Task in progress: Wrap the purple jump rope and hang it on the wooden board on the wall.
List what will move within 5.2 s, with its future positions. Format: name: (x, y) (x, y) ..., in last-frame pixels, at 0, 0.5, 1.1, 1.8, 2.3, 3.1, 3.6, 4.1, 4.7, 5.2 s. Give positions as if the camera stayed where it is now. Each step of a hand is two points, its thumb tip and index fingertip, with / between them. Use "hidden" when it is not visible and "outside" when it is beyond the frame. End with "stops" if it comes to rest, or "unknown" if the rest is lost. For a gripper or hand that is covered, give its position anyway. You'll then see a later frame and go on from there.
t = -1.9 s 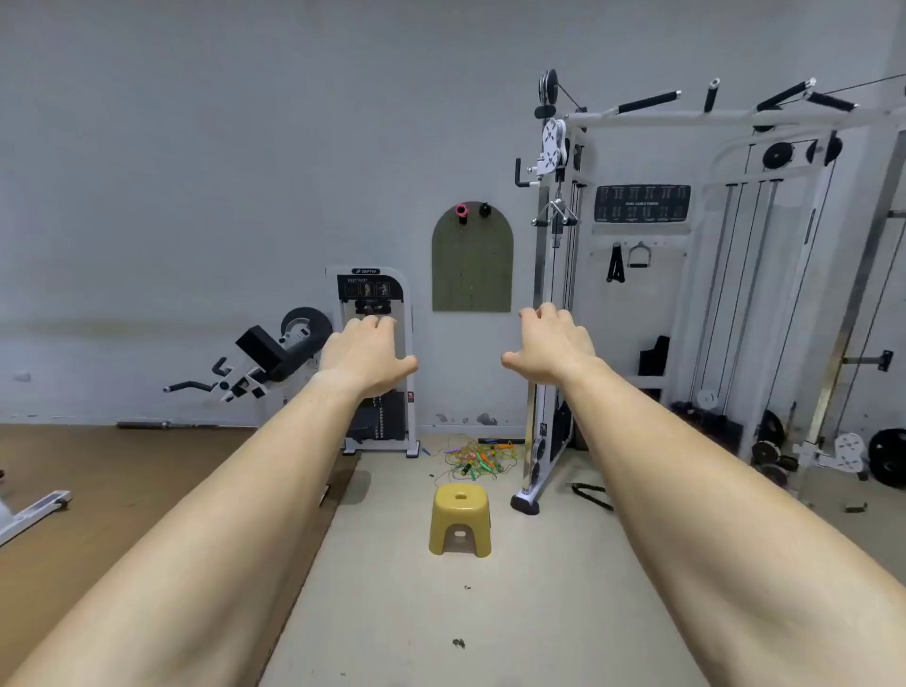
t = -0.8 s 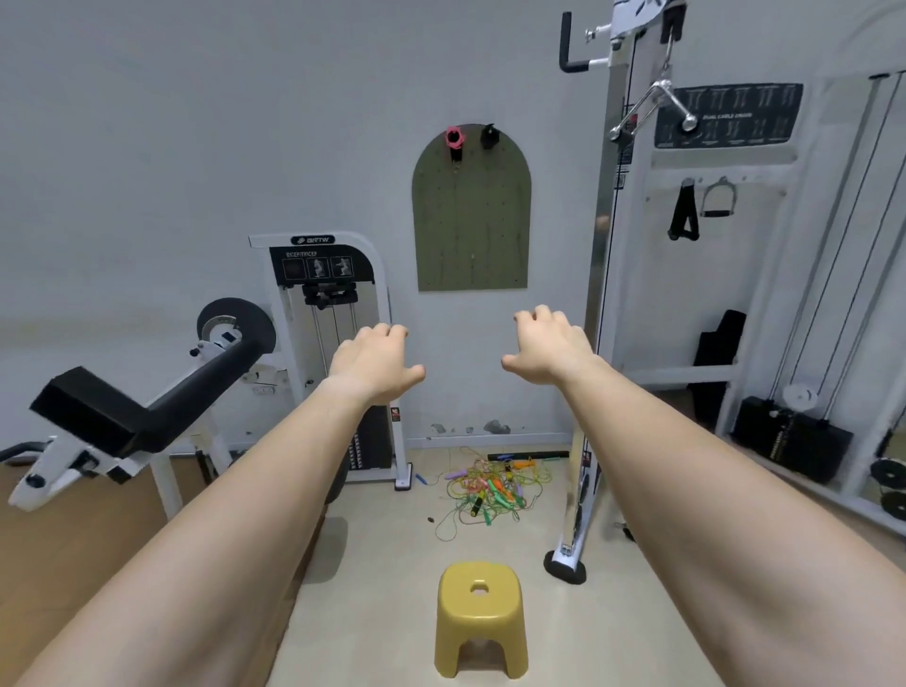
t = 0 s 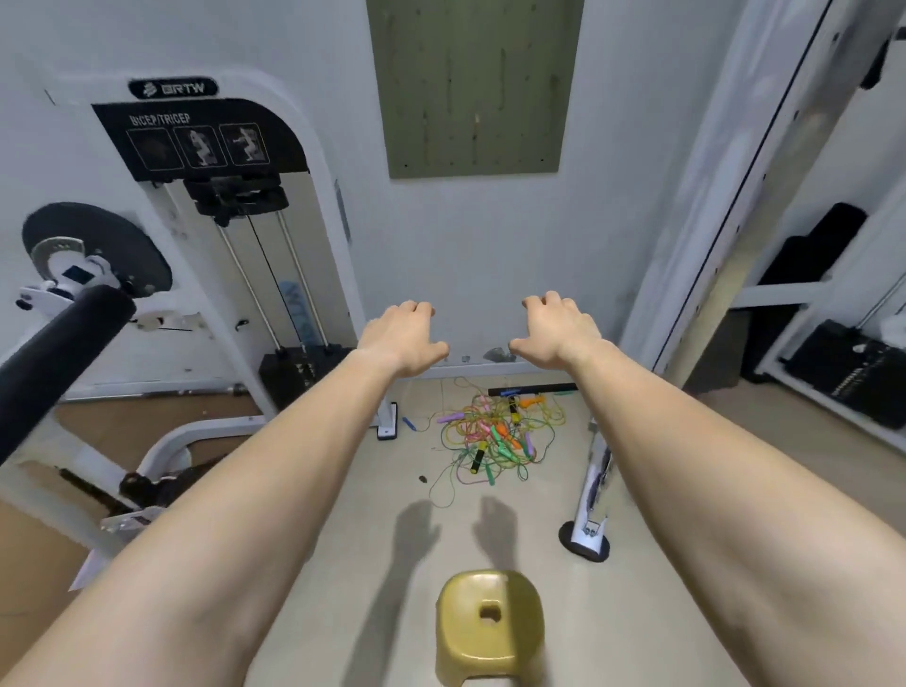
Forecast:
purple jump rope with yellow and black handles: (480, 455) (480, 455) (480, 455) (480, 455) (480, 455) (474, 450) (424, 410) (455, 415) (437, 412) (465, 412)
left hand: (445, 341)/(429, 309) (480, 314)/(464, 305) (451, 338)/(443, 334) (462, 452)/(461, 452) (475, 469)/(472, 466) (463, 462)/(472, 454) (438, 413)/(437, 416) (466, 422)/(466, 424) (451, 413)/(451, 415) (473, 422)/(473, 422)
right hand: (512, 340)/(531, 307) (518, 324)/(525, 308) (473, 340)/(484, 333) (488, 460)/(492, 457) (489, 471)/(490, 469) (487, 439)/(483, 446) (488, 437)/(491, 446) (484, 401)/(477, 404) (483, 433)/(480, 437) (475, 394)/(471, 395)

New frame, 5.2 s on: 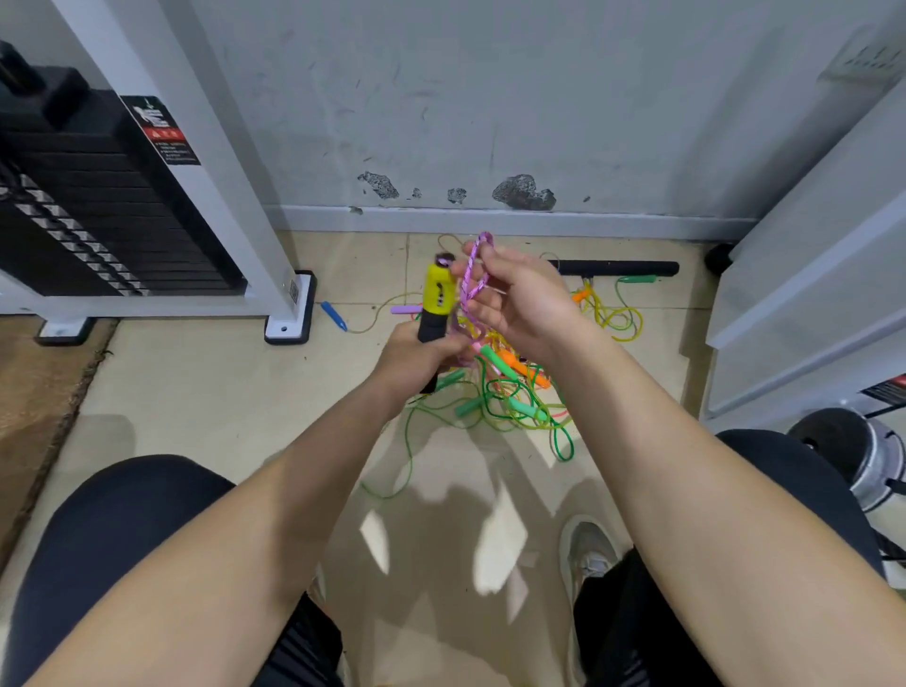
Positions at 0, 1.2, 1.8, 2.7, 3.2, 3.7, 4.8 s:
purple jump rope with yellow and black handles: (444, 309) (420, 311) (328, 264) (412, 314) (367, 297) (450, 347) (420, 351)
left hand: (467, 340)/(465, 343) (453, 315)/(448, 329) (361, 246)/(358, 254) (442, 310)/(445, 321) (399, 311)/(386, 304) (470, 355)/(460, 357) (423, 292)/(428, 304)
right hand: (481, 252)/(466, 251) (519, 247)/(487, 278) (467, 411)/(464, 429) (483, 386)/(467, 358) (504, 322)/(490, 323) (512, 255)/(505, 252) (420, 404)/(419, 409)

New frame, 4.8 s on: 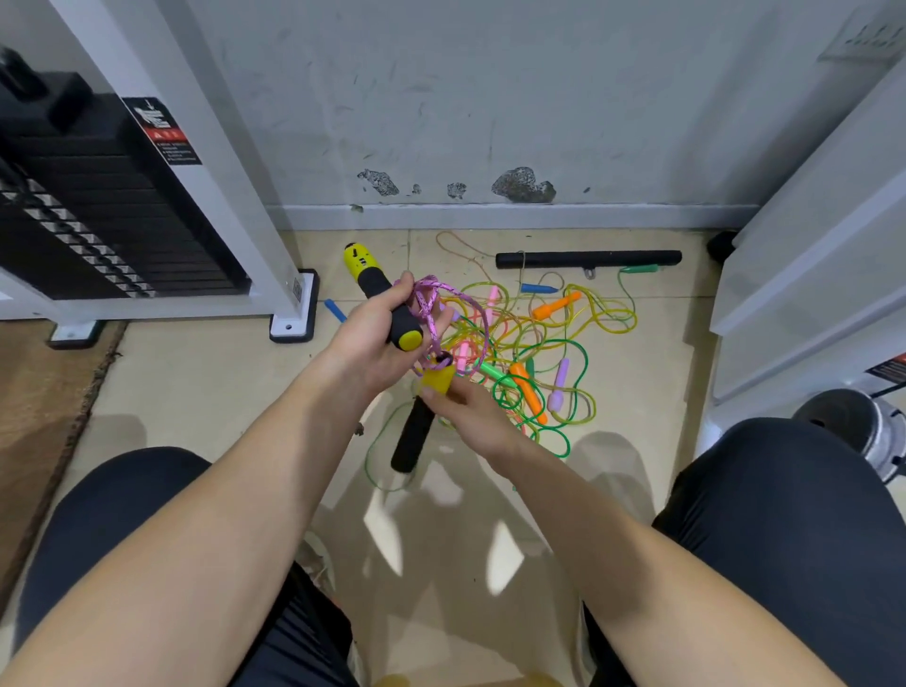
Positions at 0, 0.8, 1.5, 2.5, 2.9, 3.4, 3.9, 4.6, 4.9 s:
purple jump rope with yellow and black handles: (420, 340) (466, 327) (435, 386) (427, 399) (400, 406) (464, 394) (453, 406) (466, 415) (462, 428)
left hand: (421, 281)/(427, 293) (451, 304)/(467, 319) (438, 323)/(449, 351) (462, 363)/(477, 357) (434, 411)/(424, 403) (472, 417)/(476, 402) (467, 372)/(479, 398) (469, 372)/(474, 406) (479, 386)/(465, 414)
right hand: (422, 393)/(421, 398) (497, 270)/(484, 285) (450, 359)/(437, 360) (479, 393)/(443, 361) (506, 342)/(511, 330) (479, 337)/(475, 329) (507, 299)/(499, 273) (550, 285)/(545, 281) (550, 308)/(536, 316)

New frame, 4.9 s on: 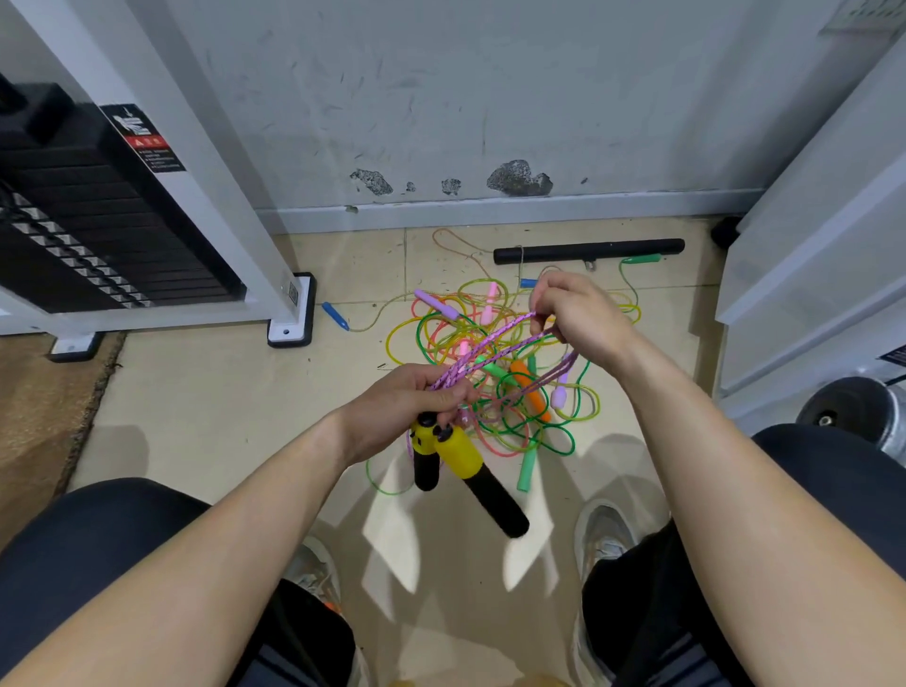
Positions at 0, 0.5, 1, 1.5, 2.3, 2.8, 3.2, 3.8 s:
purple jump rope with yellow and black handles: (456, 432) (438, 419) (458, 413) (462, 395) (474, 432) (431, 388) (436, 387) (430, 347)
left hand: (472, 388)/(460, 417) (440, 356)/(456, 380) (450, 357)/(475, 376) (438, 386)/(474, 365) (473, 364)/(491, 395) (415, 334)/(431, 332) (421, 321)/(449, 304) (418, 319)/(413, 297)
right hand: (544, 305)/(530, 313) (503, 367)/(501, 381) (469, 331)/(494, 360) (465, 328)/(478, 354) (477, 321)/(493, 326) (459, 360)/(447, 352) (441, 360)/(426, 327) (433, 368)/(419, 349)

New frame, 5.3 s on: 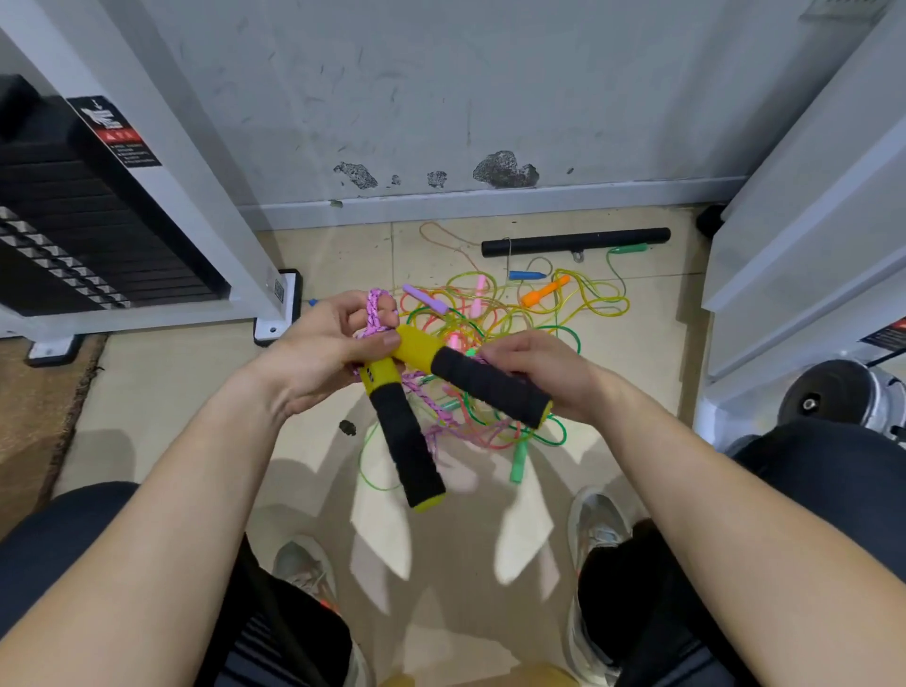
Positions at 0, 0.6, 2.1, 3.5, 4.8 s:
purple jump rope with yellow and black handles: (419, 375) (433, 382) (423, 312) (441, 355) (437, 391)
left hand: (409, 348)/(399, 318) (421, 340)/(404, 318) (399, 302)/(390, 312) (427, 322)/(367, 334) (450, 389)/(428, 304)
right hand: (479, 356)/(492, 378) (430, 392)/(452, 358) (432, 381)/(417, 388) (430, 384)/(413, 364) (495, 369)/(487, 382)

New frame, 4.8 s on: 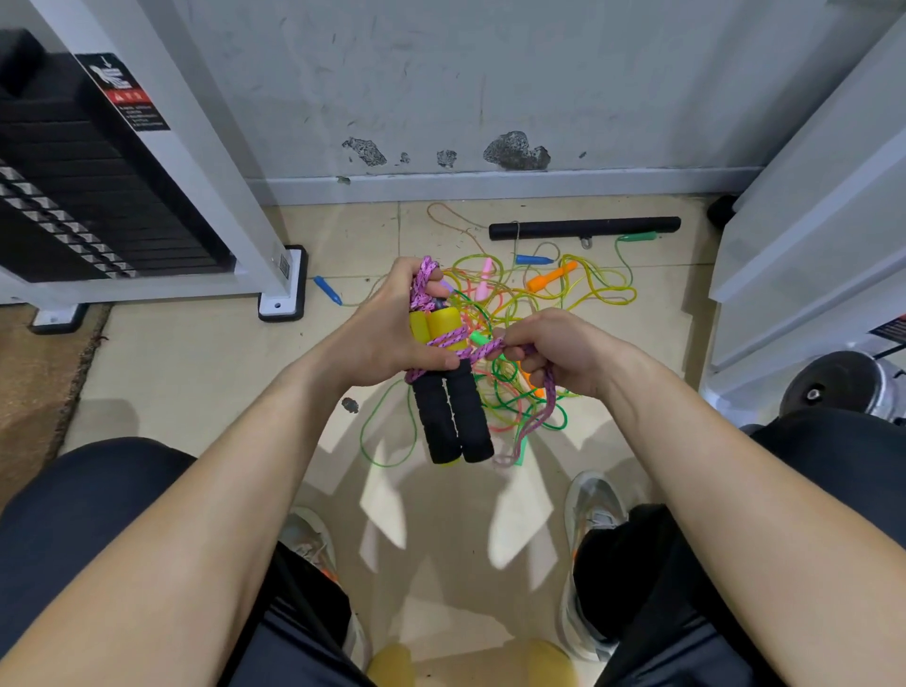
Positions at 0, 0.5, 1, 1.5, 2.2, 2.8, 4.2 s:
purple jump rope with yellow and black handles: (444, 365) (432, 323) (444, 323) (448, 319) (437, 328) (434, 322) (431, 306)
left hand: (458, 363)/(438, 278) (435, 304)/(366, 275) (440, 299)/(368, 299) (439, 298)/(418, 296) (450, 326)/(400, 256) (439, 297)/(359, 300) (426, 282)/(349, 256)
right hand: (502, 346)/(495, 358) (452, 345)/(436, 339) (442, 357)/(428, 333) (480, 360)/(463, 356) (476, 345)/(458, 348) (448, 351)/(429, 334) (520, 318)/(509, 319)

